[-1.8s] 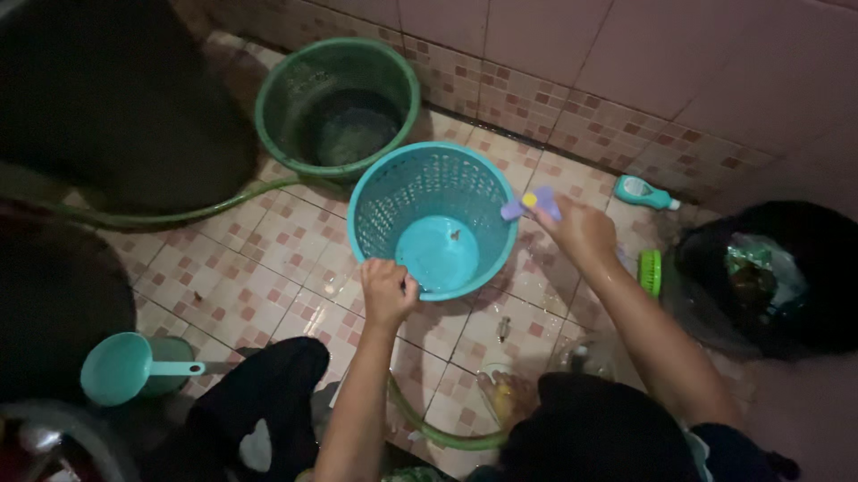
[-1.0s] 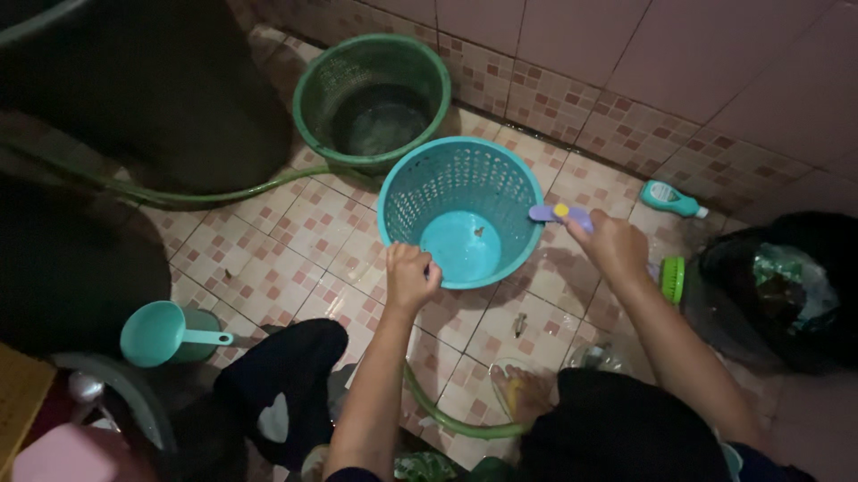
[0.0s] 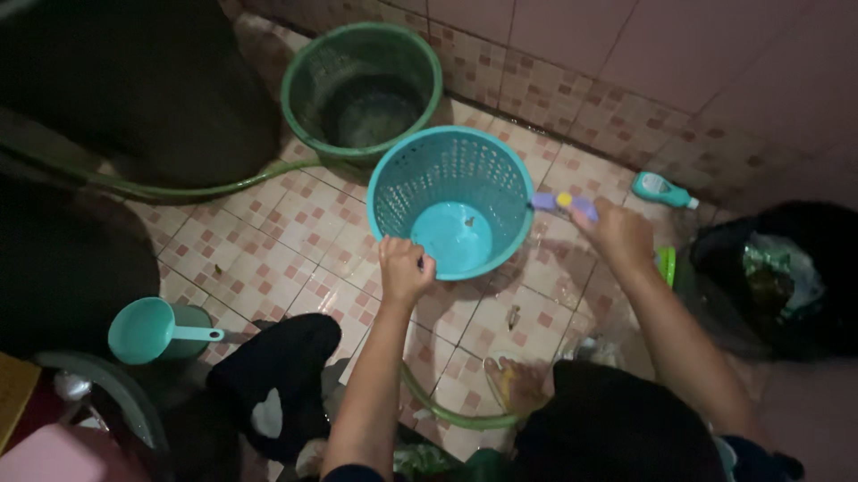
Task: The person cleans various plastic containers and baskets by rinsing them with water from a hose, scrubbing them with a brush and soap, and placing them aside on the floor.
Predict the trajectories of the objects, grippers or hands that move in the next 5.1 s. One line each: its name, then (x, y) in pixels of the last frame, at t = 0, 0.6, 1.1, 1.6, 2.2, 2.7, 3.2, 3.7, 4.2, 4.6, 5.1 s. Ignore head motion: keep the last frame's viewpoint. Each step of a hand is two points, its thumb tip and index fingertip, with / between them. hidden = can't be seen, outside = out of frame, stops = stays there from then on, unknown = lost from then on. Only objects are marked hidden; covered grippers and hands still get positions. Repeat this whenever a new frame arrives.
turquoise perforated plastic basket: (450, 204) (469, 227) (469, 237) (470, 229) (479, 228) (481, 209) (481, 209) (481, 209) (468, 222) stops
purple scrub brush with yellow button: (578, 205) (527, 145) (418, 168) (403, 186) (420, 185) (608, 257) (599, 297) stops
green water hose: (298, 165) (298, 165) (298, 165) (298, 165) (298, 165) (298, 165) (298, 165) (375, 213) (343, 230) (322, 261) (310, 269)
left hand: (428, 257)/(422, 261) (431, 279)/(424, 279) (433, 280)/(426, 278) (437, 281)/(428, 280) (441, 279)/(433, 276) (484, 310)/(484, 276) (490, 319)/(491, 288) (477, 317)/(476, 287) (466, 310)/(463, 280) (468, 299)/(463, 281) (476, 295)/(465, 284)
right hand: (568, 214)/(594, 219) (519, 156)/(550, 140) (430, 182)/(447, 168) (419, 197)/(435, 187) (433, 199)/(443, 184) (607, 257)/(618, 249) (615, 309)/(614, 311) (573, 325)/(567, 335) (594, 275)/(593, 288) (512, 236)/(531, 224) (531, 210)/(550, 216)

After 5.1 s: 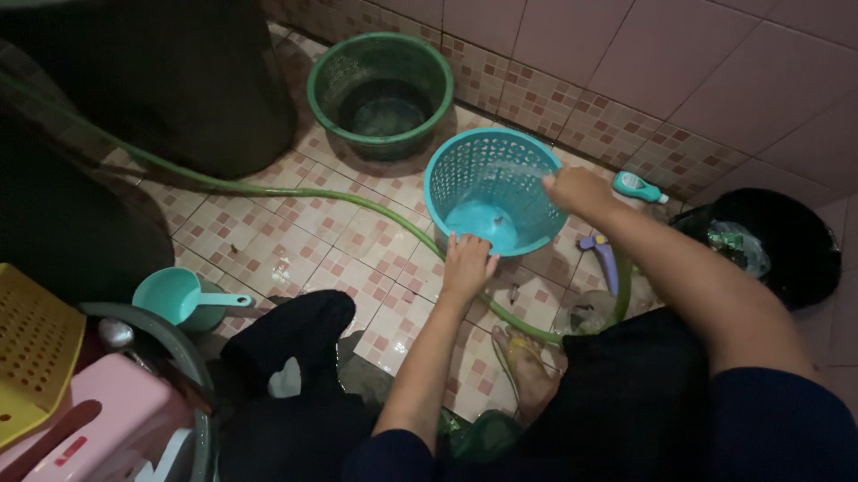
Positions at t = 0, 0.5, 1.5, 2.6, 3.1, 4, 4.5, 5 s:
turquoise perforated plastic basket: (495, 193) (496, 192) (500, 190) (503, 191) (504, 191) (498, 231) (499, 227) (471, 202)
green water hose: (375, 208) (375, 206) (374, 203) (377, 207) (387, 209) (369, 200) (368, 199) (358, 194)
left hand: (497, 259)/(487, 249) (497, 258)/(489, 246) (497, 256)/(490, 246) (492, 257)/(487, 238) (502, 263)/(500, 257) (504, 309)/(503, 300) (501, 314)/(500, 299) (481, 277)/(489, 268)
right hand: (548, 181)/(563, 189) (529, 163)/(539, 171) (612, 176)/(617, 180) (486, 211)/(501, 212) (566, 212)/(575, 225) (540, 219)/(552, 225) (532, 219)/(542, 223) (555, 185)/(574, 192)

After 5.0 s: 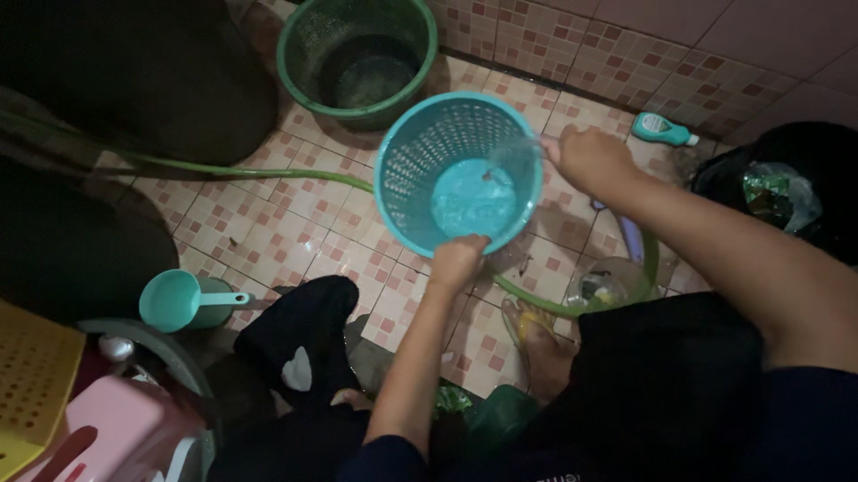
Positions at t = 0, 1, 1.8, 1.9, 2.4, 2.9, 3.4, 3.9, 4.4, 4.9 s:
turquoise perforated plastic basket: (459, 175) (442, 186) (440, 186) (441, 185) (440, 185) (432, 187) (420, 177) (453, 145) (470, 173) (489, 185)
green water hose: (341, 178) (329, 178) (342, 170) (341, 170) (340, 173) (337, 170) (315, 172) (348, 173) (351, 179) (362, 178)
left hand: (478, 254)/(486, 244) (384, 216)/(396, 210) (368, 224)/(388, 210) (367, 226)/(387, 214) (368, 226)/(388, 214) (364, 226)/(382, 212) (356, 217)/(369, 202) (482, 217)/(489, 201) (472, 257)/(470, 244) (454, 256)/(458, 244)
right hand: (546, 150)/(570, 154) (557, 143)/(570, 153) (524, 136)/(543, 139) (533, 122)/(550, 124) (559, 179)/(559, 180) (549, 143)/(554, 130) (541, 148)/(555, 136) (516, 183)/(533, 179) (511, 180)/(528, 182) (525, 173)/(543, 175)

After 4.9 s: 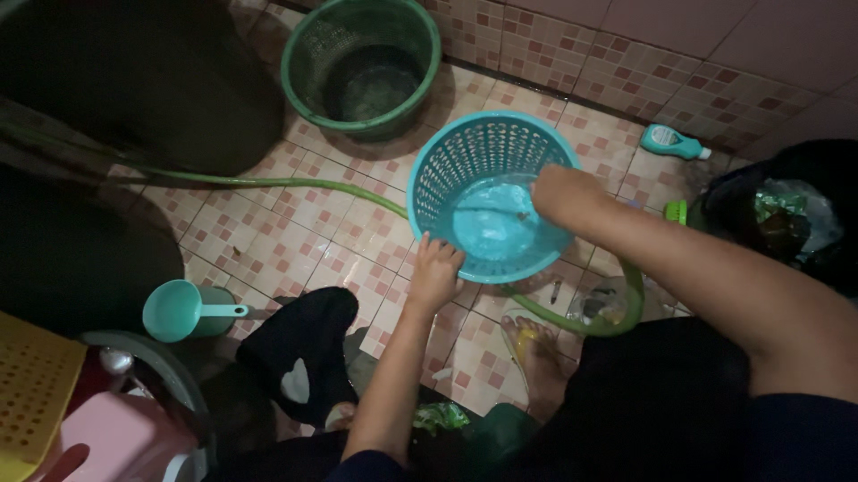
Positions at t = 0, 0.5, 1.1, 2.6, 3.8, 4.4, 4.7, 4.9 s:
turquoise perforated plastic basket: (493, 197) (491, 198) (493, 197) (496, 160) (494, 175) (489, 167) stops
purple scrub brush with yellow button: (688, 279) (688, 279) (688, 279) (688, 279) (547, 132) (468, 173) (453, 180) (465, 168)
green water hose: (362, 193) (360, 194) (362, 195) (369, 191) (383, 182) stops
left hand: (457, 271)/(461, 259) (455, 276)/(459, 263) (456, 274)/(461, 264) (365, 261)/(368, 263) (424, 205)/(409, 178) (424, 197)/(410, 174) stops
right hand: (530, 188)/(549, 190) (545, 179)/(562, 182) (532, 181)/(547, 194) (378, 222)/(386, 233) (591, 176)/(603, 168) (484, 185)/(485, 198) (470, 202)/(483, 208) (479, 192)/(489, 202)

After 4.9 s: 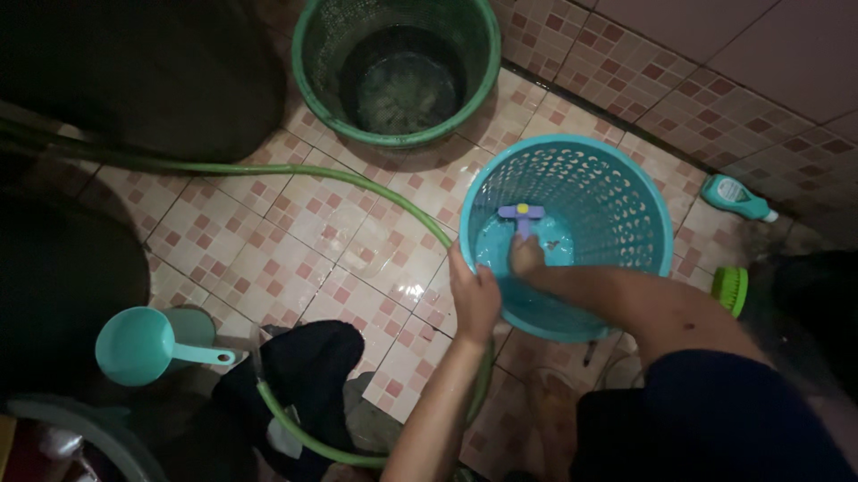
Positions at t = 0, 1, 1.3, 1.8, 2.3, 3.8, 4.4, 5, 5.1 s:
purple scrub brush with yellow button: (523, 224) (511, 249) (503, 261) (491, 257) (537, 239) (526, 231) (514, 249) (521, 242) (530, 228)
right hand: (516, 230)/(524, 240) (512, 253)/(523, 242) (508, 263)/(519, 244) (491, 257)/(501, 242) (541, 225)/(528, 237) (507, 242)/(503, 231) (501, 256)/(496, 242) (501, 243)/(501, 239) (506, 237)/(506, 236)

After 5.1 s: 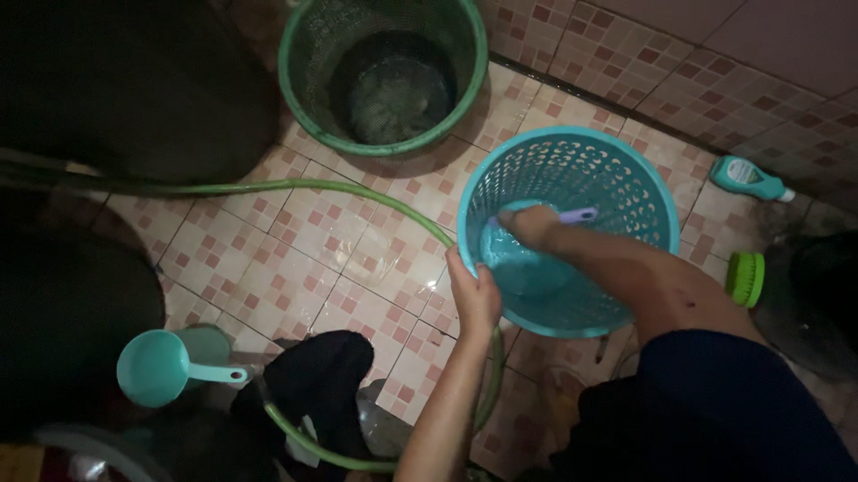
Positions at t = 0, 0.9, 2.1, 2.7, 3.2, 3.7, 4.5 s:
purple scrub brush with yellow button: (530, 218) (524, 216) (529, 220) (564, 217) (585, 187) (751, 148) (752, 185)
left hand: (479, 264)/(464, 239) (478, 264)/(462, 241) (478, 265)/(463, 241) (476, 272)/(464, 247) (578, 357)/(567, 320) (482, 244)/(480, 250) (484, 264)/(505, 250)
right hand: (507, 228)/(508, 228) (506, 238)/(506, 234) (505, 235)/(502, 233) (519, 236)/(526, 229) (593, 208)/(601, 191) (745, 143)/(747, 134) (747, 181)/(741, 174)

